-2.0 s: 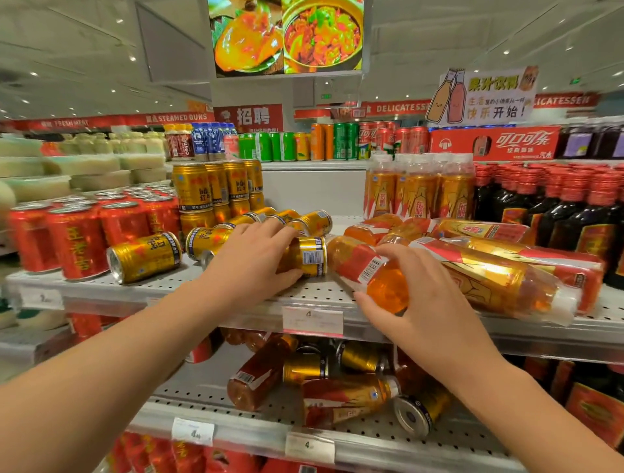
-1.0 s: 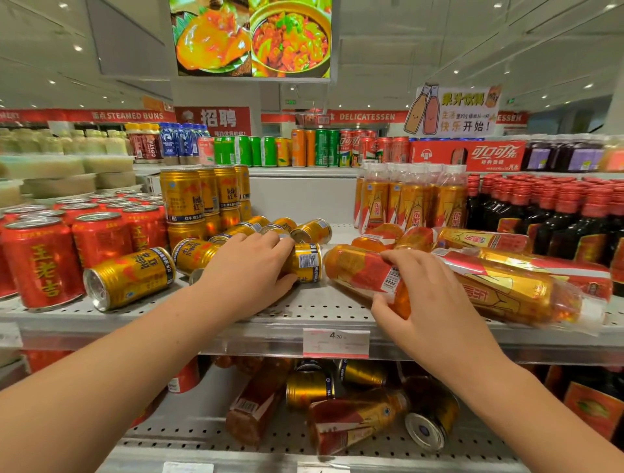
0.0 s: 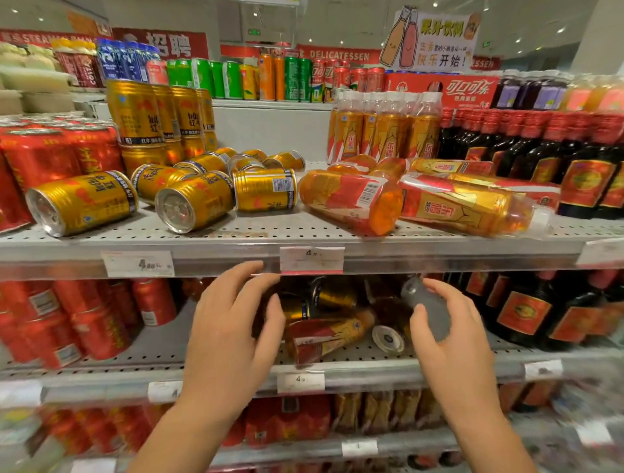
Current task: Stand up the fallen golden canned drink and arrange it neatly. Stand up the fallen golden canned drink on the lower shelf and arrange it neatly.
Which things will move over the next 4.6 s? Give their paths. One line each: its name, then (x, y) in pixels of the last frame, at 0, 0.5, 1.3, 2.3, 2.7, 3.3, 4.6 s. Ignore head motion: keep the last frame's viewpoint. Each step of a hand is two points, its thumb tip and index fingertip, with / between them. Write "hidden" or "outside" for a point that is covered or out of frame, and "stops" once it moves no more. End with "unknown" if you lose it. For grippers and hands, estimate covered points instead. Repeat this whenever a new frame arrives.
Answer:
gold Red Bull can: (390, 332) (390, 332) (409, 327) (431, 327) (406, 329) (370, 328) (168, 331)
gold Red Bull can: hidden (411, 282) (411, 282) (411, 282) (411, 282) (402, 278) (187, 344)
left hand: (276, 300)/(277, 278) (380, 351)/(375, 334) (420, 343)/(395, 307) (444, 342)/(414, 308) (420, 345)/(399, 316) (389, 346)/(357, 316) (174, 347)/(152, 319)
right hand: (414, 305)/(418, 279) (440, 353)/(442, 334) (481, 341)/(468, 328) (457, 345)/(451, 314) (427, 312)/(427, 284) (397, 287)/(406, 267) (173, 369)/(192, 325)

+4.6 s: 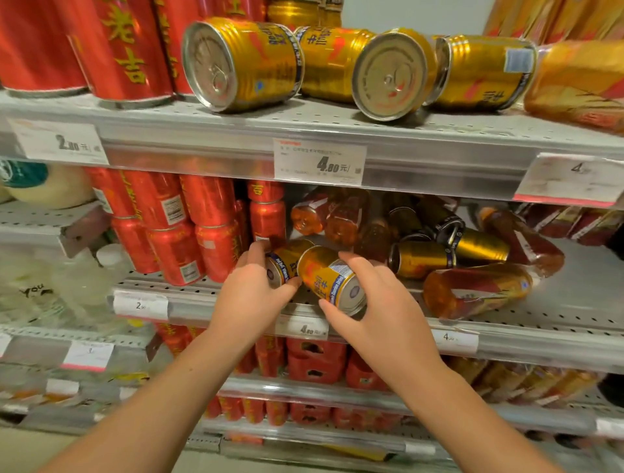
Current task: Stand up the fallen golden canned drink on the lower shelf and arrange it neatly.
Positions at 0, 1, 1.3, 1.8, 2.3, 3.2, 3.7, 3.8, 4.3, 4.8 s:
gold Red Bull can: (287, 261) (283, 249) stops
gold Red Bull can: (332, 279) (316, 271) (325, 267) hidden hidden (305, 263) stops
orange drink bottle: (478, 289) (478, 289) (478, 289) (478, 290) (481, 292) outside outside outside outside outside
orange drink bottle: (375, 239) (375, 239) (375, 239) (381, 241) (387, 229) (588, 269) (590, 266) (598, 267) (607, 271) (616, 276)
orange drink bottle: (522, 240) (522, 240) (522, 240) (522, 240) (522, 240) (522, 240) (522, 240) (522, 240) (522, 240) (510, 231)
orange drink bottle: (346, 219) (346, 219) (346, 219) (346, 219) hidden hidden hidden hidden hidden (385, 208)
left hand: (299, 279)/(271, 245) (328, 269)/(314, 247) (329, 284)/(318, 248) (399, 259)/(368, 230) (401, 248)/(373, 219) (620, 274)/(575, 246) outside/(577, 248) outside/(588, 251) (583, 251)/(575, 243) (390, 233)/(382, 206)
right hand: (321, 305)/(340, 257) (326, 304)/(329, 271) (370, 274)/(378, 254) (484, 305)/(465, 286) (493, 314)/(489, 263) outside outside outside outside/(622, 233) (516, 245)/(520, 225)

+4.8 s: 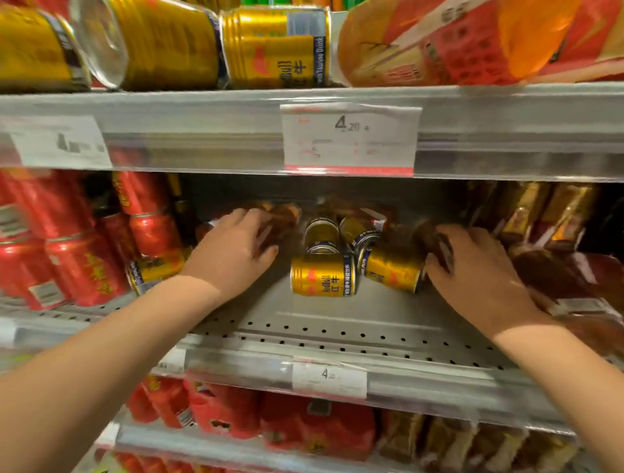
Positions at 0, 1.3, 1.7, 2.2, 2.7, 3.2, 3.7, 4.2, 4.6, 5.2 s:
gold Red Bull can: (322, 236) (322, 236) (322, 236) (322, 236) (322, 236) (322, 236) (322, 236) (322, 236) (321, 245) (295, 250)
gold Red Bull can: (320, 214) (320, 214) (320, 214) (320, 214) (320, 214) (320, 214) (320, 214) (320, 214) (321, 212) (302, 218)
orange drink bottle: (436, 244) (461, 262) (487, 295) (503, 298) (501, 278) (494, 283) stops
orange drink bottle: (278, 220) (371, 210) (453, 220) (467, 223) (455, 243) (445, 240) stops
left hand: (277, 247)/(271, 217) (377, 202)/(363, 184) (470, 218)/(450, 201) (473, 234)/(453, 217) (454, 223)/(443, 215) (346, 244)/(341, 232) (333, 251)/(329, 235) (317, 222)/(304, 218) (338, 211)/(321, 224) (318, 223)/(306, 228)
right hand: (430, 259)/(438, 235) (457, 277)/(472, 239) (485, 314)/(509, 268) (496, 317)/(519, 277) (504, 320)/(517, 290) (407, 270)/(413, 236) (377, 247)/(380, 226) (369, 242)/(376, 222) (359, 231)/(373, 216) (333, 232)/(352, 232)

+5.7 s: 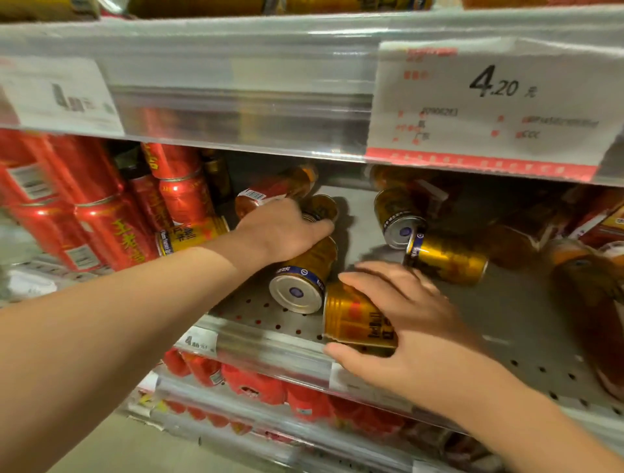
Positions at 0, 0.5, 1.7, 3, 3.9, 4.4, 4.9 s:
gold Red Bull can: (363, 317) (384, 302) (338, 307) (340, 304) (334, 299) stops
gold Red Bull can: (447, 257) (447, 257) (447, 257) (447, 257) (440, 256) (455, 263) (423, 260)
gold Red Bull can: (304, 274) (265, 288) stops
gold Red Bull can: (400, 216) (400, 216) (400, 216) (400, 216) (400, 216) (374, 217) (355, 218)
gold Red Bull can: (318, 211) (297, 223) (278, 221) (259, 219) stops
left hand: (335, 219)/(308, 223) (291, 228)/(283, 200) (296, 224)/(295, 202) (345, 267)/(332, 278) (348, 232)/(353, 222) unknown
right hand: (331, 346)/(338, 269) (354, 302)/(371, 261) (319, 337)/(326, 276) (359, 276)/(358, 258) (425, 260)/(423, 234) (422, 279)/(448, 226) (398, 253)/(419, 227)

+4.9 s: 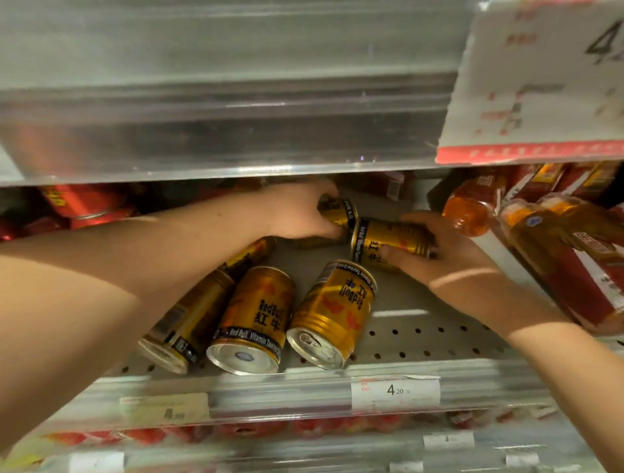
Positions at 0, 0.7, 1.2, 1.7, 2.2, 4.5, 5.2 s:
gold Red Bull can: (392, 244) (368, 253) (368, 244) (363, 231) (341, 236) (348, 242) (348, 242)
gold Red Bull can: (330, 218) (291, 253) (296, 249) (303, 245) (284, 239) (298, 246) (298, 246)
orange drink bottle: (216, 203) (216, 203) (216, 203) (216, 203) (216, 203) (262, 200) (363, 222)
orange drink bottle: (375, 185) (375, 185) (375, 185) (375, 185) (375, 185) (355, 173) (400, 175)
left hand: (345, 232)/(341, 195) (318, 218)/(306, 233) (326, 225)/(315, 213) (322, 207)/(307, 214) (295, 202)/(287, 212) (264, 215)/(249, 201) (390, 185)/(351, 182)
right hand: (382, 247)/(394, 215) (388, 217)/(384, 205) (372, 221)/(380, 215) (377, 207)/(380, 204) (361, 219)/(359, 204) (357, 195)/(374, 152) (393, 177)/(399, 138)

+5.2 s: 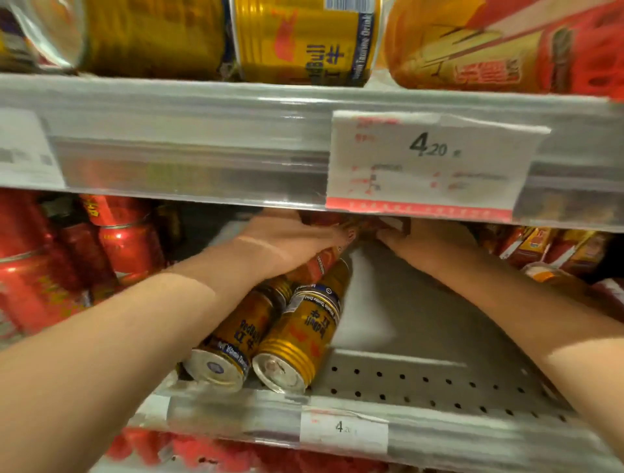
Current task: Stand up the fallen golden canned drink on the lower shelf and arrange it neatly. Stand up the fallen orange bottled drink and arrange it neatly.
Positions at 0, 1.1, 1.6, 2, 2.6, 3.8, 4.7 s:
orange drink bottle: (317, 256) (462, 313) (433, 319) (432, 317) (454, 340) stops
orange drink bottle: (380, 226) (509, 331) (506, 340) (491, 328) (514, 343) stops
left hand: (359, 232)/(331, 226) (480, 319)/(432, 294) (461, 321)/(406, 293) (475, 321)/(415, 292) (432, 392)/(420, 421) outside outside
right hand: (376, 227)/(386, 195) (499, 377)/(509, 314) (510, 397)/(534, 339) (493, 398)/(527, 346) (547, 404)/(604, 449) outside unknown

